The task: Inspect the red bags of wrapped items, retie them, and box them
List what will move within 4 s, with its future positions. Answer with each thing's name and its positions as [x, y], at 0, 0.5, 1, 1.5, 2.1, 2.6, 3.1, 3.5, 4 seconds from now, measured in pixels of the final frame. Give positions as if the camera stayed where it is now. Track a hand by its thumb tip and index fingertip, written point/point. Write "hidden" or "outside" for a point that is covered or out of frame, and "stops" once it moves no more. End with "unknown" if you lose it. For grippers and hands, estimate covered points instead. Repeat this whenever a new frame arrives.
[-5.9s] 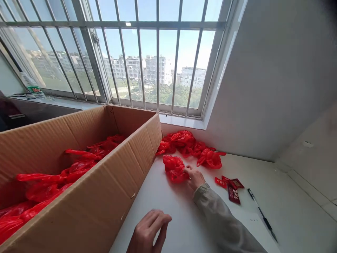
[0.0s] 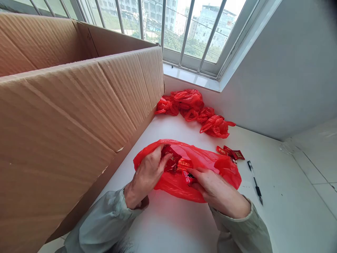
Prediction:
red plastic bag of wrapped sweets: [185, 172] [185, 172] [183, 167] [191, 183] [194, 180] [185, 180] [190, 186] [186, 185] [190, 182]
small red sweet packet with gold lettering: [221, 150] [221, 150] [221, 150] [221, 150] [221, 150] [222, 146] [268, 185] [182, 180] [189, 176]
left hand: [168, 153]/[168, 152] [192, 182]/[192, 168] [180, 168]/[180, 171] [177, 213]/[198, 228] [172, 167]/[179, 164] [169, 158]/[171, 152] [175, 154]/[175, 143] [171, 157]/[175, 143] [162, 187]/[166, 161]
right hand: [198, 183]/[189, 181] [193, 170]/[192, 177] [195, 179]/[201, 182] [215, 174]/[214, 178] [235, 174]/[218, 167] [220, 149]/[218, 146] [256, 181]/[246, 174] [191, 185]/[188, 184] [220, 172]/[220, 149]

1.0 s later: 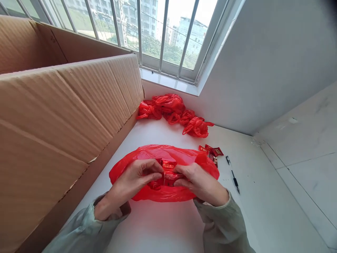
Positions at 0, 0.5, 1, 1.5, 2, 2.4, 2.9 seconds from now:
red plastic bag of wrapped sweets: [164, 173] [173, 187] [173, 184] [166, 185] [169, 190] [165, 190] [171, 187]
small red sweet packet with gold lettering: [203, 149] [203, 149] [203, 149] [202, 147] [221, 176] [163, 186] [169, 181]
left hand: [161, 174]/[161, 177] [159, 221]/[179, 232] [151, 174]/[158, 170] [149, 165]/[152, 159] [152, 161]/[155, 149] [149, 164]/[154, 149] [141, 197]/[146, 168]
right hand: [177, 182]/[182, 185] [196, 175]/[195, 179] [207, 172]/[193, 168] [202, 150]/[200, 148] [220, 176]/[213, 171] [174, 189]/[171, 189] [199, 172]/[198, 151]

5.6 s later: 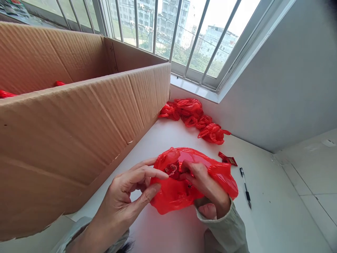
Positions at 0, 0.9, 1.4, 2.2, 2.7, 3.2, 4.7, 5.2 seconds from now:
red plastic bag of wrapped sweets: [187, 179] [191, 182] [198, 173] [211, 180] [218, 183] [224, 169] [201, 163] [196, 160]
left hand: [158, 183]/[167, 180] [155, 183]/[161, 175] [153, 130]/[146, 119] [198, 162]/[207, 169] [227, 180]/[229, 171] unknown
right hand: [179, 173]/[178, 175] [240, 175]/[240, 159] [274, 164]/[270, 161] [280, 167]/[272, 156] [232, 161]/[226, 155] [233, 163]/[234, 143] [214, 144]/[206, 130] [214, 139]/[212, 150]

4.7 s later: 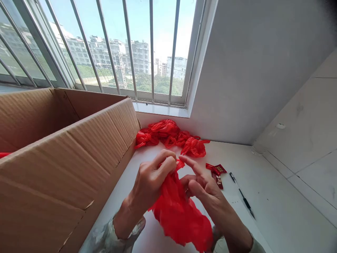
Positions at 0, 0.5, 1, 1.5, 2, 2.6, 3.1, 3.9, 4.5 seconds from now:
red plastic bag of wrapped sweets: [178, 209] [176, 202] [189, 175] [178, 191] [171, 197] [180, 206] [175, 200] [179, 196] [166, 199]
left hand: [174, 165]/[170, 180] [161, 179]/[173, 185] [151, 172]/[145, 179] [176, 165]/[175, 187] [177, 162]/[162, 176] [189, 183]/[186, 188] [185, 180]/[173, 182] [173, 182]/[175, 184] [170, 173]/[173, 181]
right hand: [186, 179]/[179, 160] [189, 167]/[193, 179] [206, 157]/[209, 168] [193, 161]/[191, 170] [188, 164]/[193, 173] [182, 177]/[182, 179] [181, 174]/[176, 175] [182, 172]/[175, 169] [181, 180]/[178, 182]

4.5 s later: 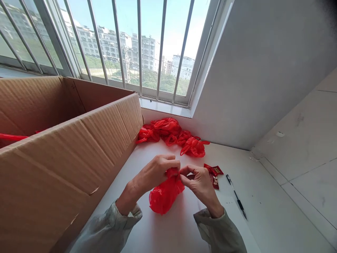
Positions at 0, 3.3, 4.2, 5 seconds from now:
red plastic bag of wrapped sweets: hidden [160, 153] [171, 202] [175, 195]
left hand: [172, 168]/[173, 176] [134, 207]/[146, 182] [173, 201]/[175, 197] [162, 182]/[168, 184]
right hand: [181, 175]/[178, 177] [168, 151]/[163, 147] [178, 198]/[175, 195] [194, 192]/[192, 185]

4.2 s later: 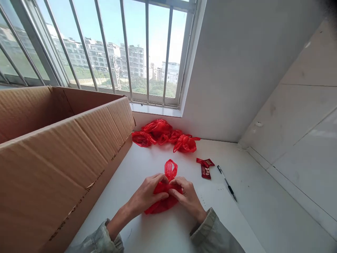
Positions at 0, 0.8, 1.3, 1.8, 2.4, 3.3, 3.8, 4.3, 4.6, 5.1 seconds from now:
red plastic bag of wrapped sweets: [164, 193] [168, 186] [169, 186] [164, 182] [162, 184] [171, 181] [170, 186] [172, 184] [174, 187] [167, 186]
left hand: [166, 192]/[168, 188] [154, 175]/[161, 177] [157, 178]/[160, 183] [162, 180]/[152, 163] [138, 183]/[141, 170] [151, 185]/[153, 192] [146, 201]/[162, 176] [152, 184]/[145, 201] [153, 190]/[159, 194] [153, 182]/[162, 172]
right hand: [172, 189]/[169, 187] [185, 181]/[183, 176] [183, 177]/[183, 181] [174, 179]/[175, 175] [183, 174]/[187, 171] [196, 170]/[201, 165] [174, 193]/[174, 181] [185, 200]/[183, 172] [185, 199]/[182, 179] [179, 188]/[178, 175]

